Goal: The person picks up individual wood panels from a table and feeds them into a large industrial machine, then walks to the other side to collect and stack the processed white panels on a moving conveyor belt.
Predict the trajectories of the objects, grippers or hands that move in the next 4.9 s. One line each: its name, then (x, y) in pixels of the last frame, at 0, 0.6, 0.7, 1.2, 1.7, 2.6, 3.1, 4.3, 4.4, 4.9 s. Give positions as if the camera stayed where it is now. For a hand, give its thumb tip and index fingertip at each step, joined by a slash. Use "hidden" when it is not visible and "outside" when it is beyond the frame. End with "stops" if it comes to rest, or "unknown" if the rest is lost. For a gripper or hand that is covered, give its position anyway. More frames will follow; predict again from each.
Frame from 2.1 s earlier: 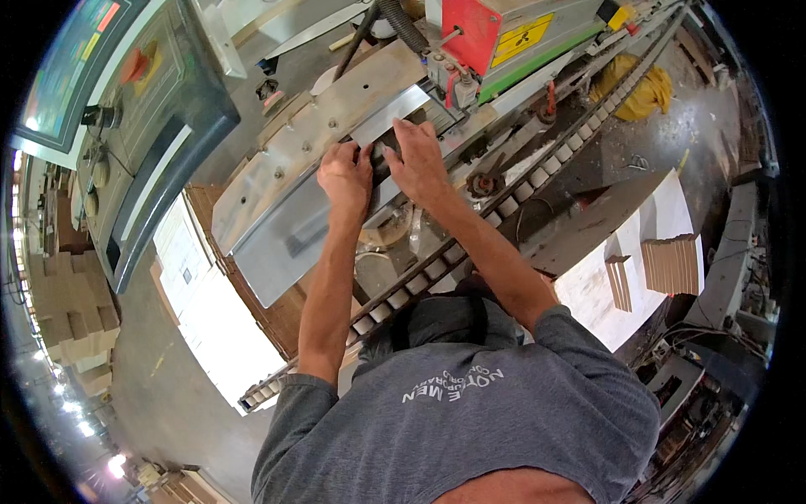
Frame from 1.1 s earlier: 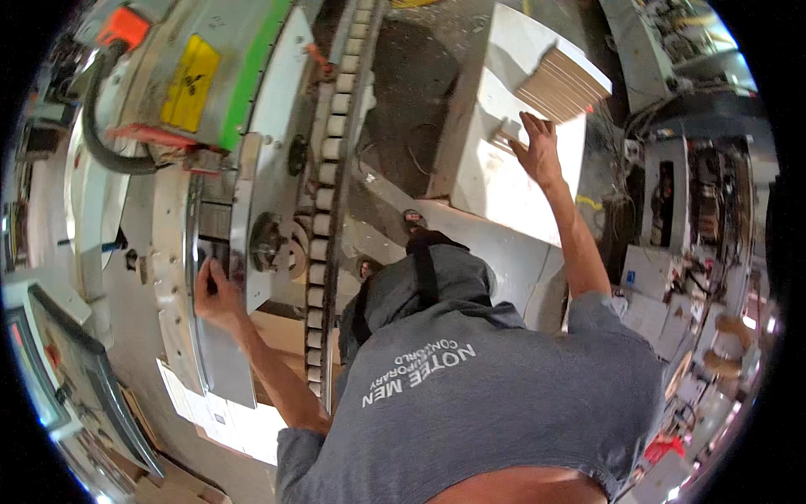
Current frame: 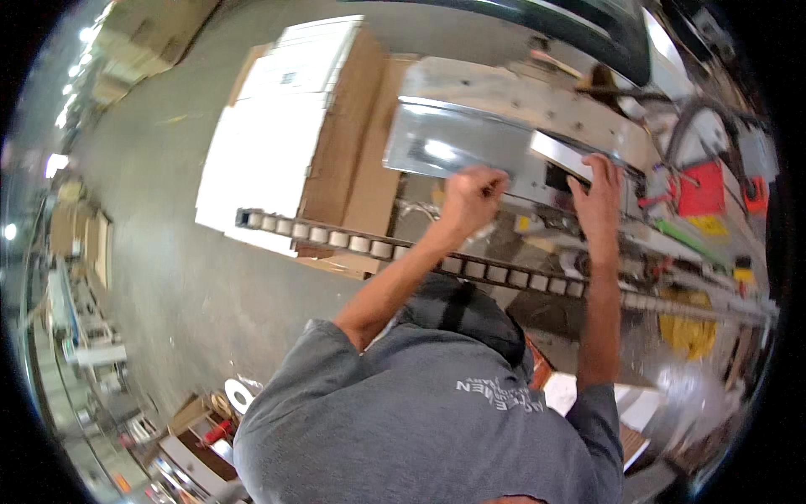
narrow white wood panel: (563, 155) (577, 145) (581, 147) (629, 167) hidden hidden hidden hidden hidden hidden
narrow white wood panel: hidden (592, 419) (592, 419) (592, 419) (592, 419) (623, 359) (570, 152) (621, 168) (621, 168) hidden
left hand: (503, 183)/(503, 176) (527, 145)/(521, 136) (530, 147)/(525, 139) (585, 164)/(579, 161) (619, 179)/(618, 167) (549, 206)/(548, 201) (497, 170)/(495, 162) (596, 170)/(588, 164) (605, 173)/(596, 167) (561, 150)/(562, 143)
right hand: (573, 178)/(585, 161) (546, 169)/(567, 160) (547, 168)/(572, 159) (595, 178)/(617, 174) (592, 313)/(612, 301) (610, 365)/(634, 358) (554, 163)/(560, 148) (605, 183)/(624, 177) (607, 198)/(627, 187) (598, 389)/(615, 390)

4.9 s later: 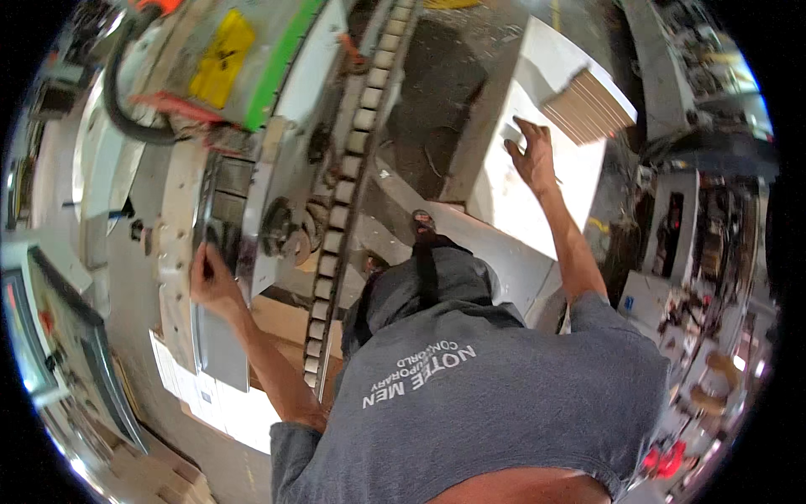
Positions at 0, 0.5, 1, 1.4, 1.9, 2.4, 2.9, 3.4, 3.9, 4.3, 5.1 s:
narrow white wood panel: (516, 137) (537, 153) (235, 249) (213, 252) (205, 245) (212, 199) (225, 154) hidden hidden hidden hidden
narrow white wood panel: hidden hidden hidden (532, 167) (532, 167) (532, 167) (532, 167) (520, 148) (496, 142) (218, 284) (193, 265)
left hand: (208, 247)/(203, 243) (261, 253)/(256, 250) (253, 299)/(247, 297) (229, 303)/(221, 305) (218, 274)/(210, 279) (219, 229)/(216, 235) (237, 154)/(233, 160) (217, 231)/(211, 228) (260, 266)/(254, 262) (244, 312)/(239, 308) (213, 274)/(206, 277)
right hand: (510, 143)/(516, 117) (539, 152)/(539, 138) (256, 230)/(230, 229) (244, 261)/(233, 242) (225, 262)/(218, 232) (225, 226)/(219, 192) (281, 193)/(267, 167) (523, 164)/(529, 137) (500, 159)/(506, 124) (250, 252)/(222, 251) (225, 273)/(219, 239)

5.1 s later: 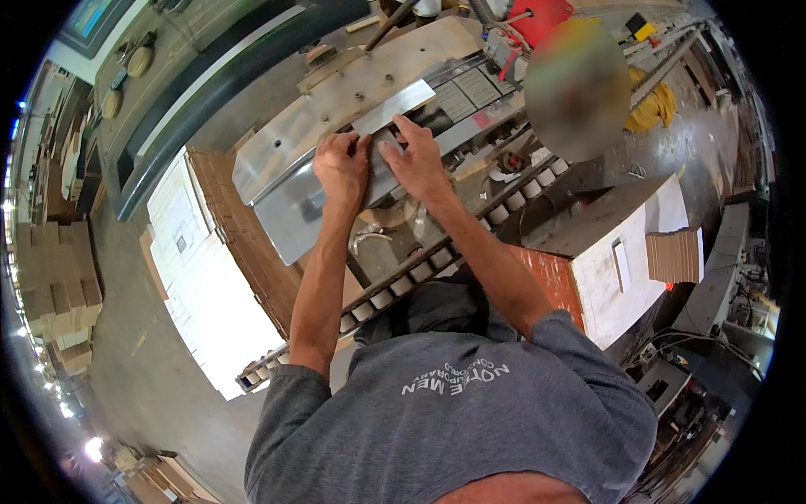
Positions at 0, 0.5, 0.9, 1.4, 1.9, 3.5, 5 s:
narrow white wood panel: (393, 108) (458, 72) (479, 61) hidden hidden hidden hidden
narrow white wood panel: (622, 267) (622, 267) (622, 267) (617, 264) (468, 149) (459, 70) hidden
narrow white wood panel: hidden hidden hidden hidden hidden (680, 211) (540, 145)
left hand: (366, 137)/(354, 134) (424, 102)/(417, 104) (471, 78)/(464, 73) (404, 147)/(400, 140) (387, 188)/(383, 180) (436, 96)/(430, 95) (422, 162)/(417, 155)
right hand: (382, 146)/(400, 118) (434, 109)/(448, 84) (497, 136)/(503, 106) (611, 274)/(623, 257) (483, 162)/(474, 137) (454, 98)/(467, 75) (526, 170)/(522, 142)

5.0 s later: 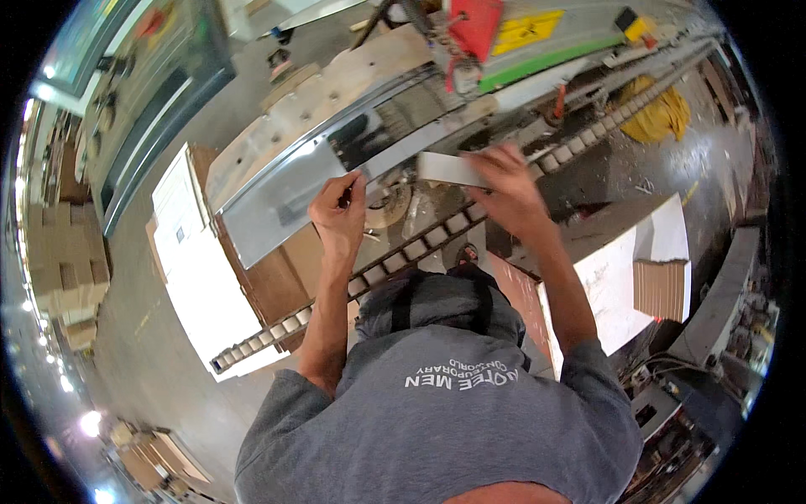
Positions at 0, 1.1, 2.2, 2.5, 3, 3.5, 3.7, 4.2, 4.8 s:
narrow white wood panel: (456, 170) (332, 112) hidden hidden hidden hidden hidden hidden hidden
narrow white wood panel: hidden (671, 273) (671, 273) (678, 283) (523, 185) (345, 132) (347, 131) (356, 117) (408, 88)
left hand: (358, 181)/(355, 173) (335, 146)/(327, 146) (369, 148)/(369, 141) (416, 157)/(414, 151) (385, 198)/(383, 191) (302, 204)/(297, 200) (308, 172)/(297, 166) (325, 150)/(317, 148) (390, 110)/(384, 114)
right hand: (475, 189)/(468, 159) (349, 149)/(363, 119) (650, 247)/(665, 236) (672, 294)/(689, 283) (528, 209)/(534, 174) (354, 153)/(353, 134) (344, 161)/(354, 141) (341, 153)/(358, 121) (401, 118)/(419, 88)

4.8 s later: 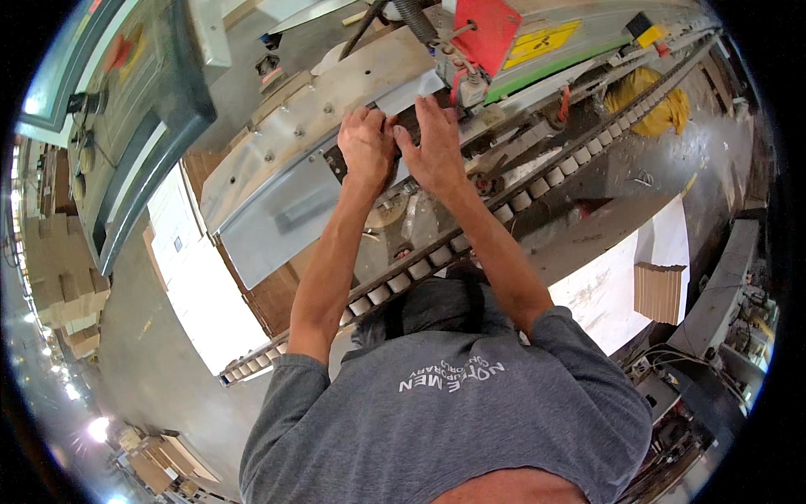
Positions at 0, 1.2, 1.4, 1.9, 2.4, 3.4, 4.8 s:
narrow white wood panel: hidden (677, 273) (680, 276) (351, 173) (332, 152) (391, 104) hidden
left hand: (390, 120)/(383, 124) (362, 166)/(358, 158) (370, 177)/(365, 170) (298, 242)/(294, 238) (309, 198)/(294, 191) (363, 134)/(358, 135) (402, 186)/(399, 179)
right hand: (402, 129)/(420, 97) (672, 286)/(683, 278) (680, 283)/(690, 272) (366, 181)/(349, 158) (342, 181)/(353, 152) (381, 135)/(397, 102) (675, 280)/(682, 272)

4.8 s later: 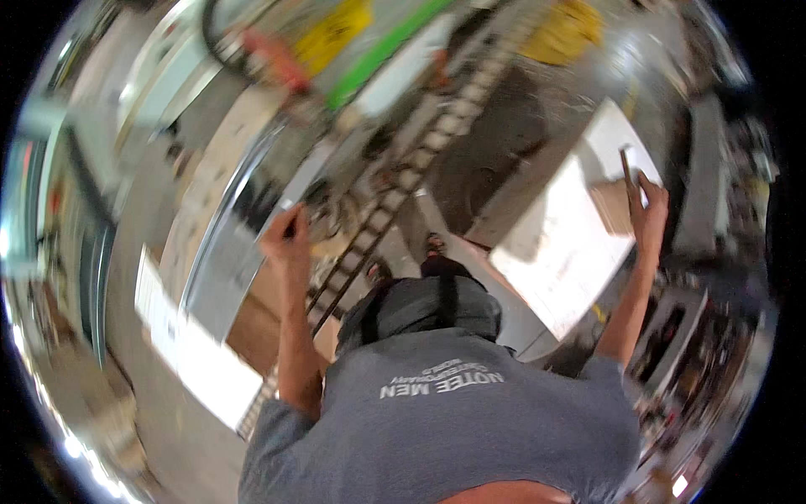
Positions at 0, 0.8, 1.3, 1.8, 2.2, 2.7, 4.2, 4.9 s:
narrow white wood panel: (631, 179) (241, 205) (232, 202) (245, 181) (273, 138) (290, 116) hidden hidden
narrow white wood panel: hidden hidden hidden hidden hidden hidden (272, 214) (232, 202)
left hand: (301, 212)/(298, 207) (231, 262)/(224, 261) (227, 234)/(217, 236) (237, 216)/(232, 218) (262, 174)/(258, 179) (293, 131)/(286, 126) (260, 289)/(256, 287) (225, 274)/(221, 273)
right hand: (635, 187)/(639, 175) (259, 228)/(258, 207) (244, 227)/(242, 199) (250, 210)/(250, 179) (279, 165)/(281, 134) (384, 185)/(375, 159) (296, 212)/(279, 195) (256, 229)/(252, 205)

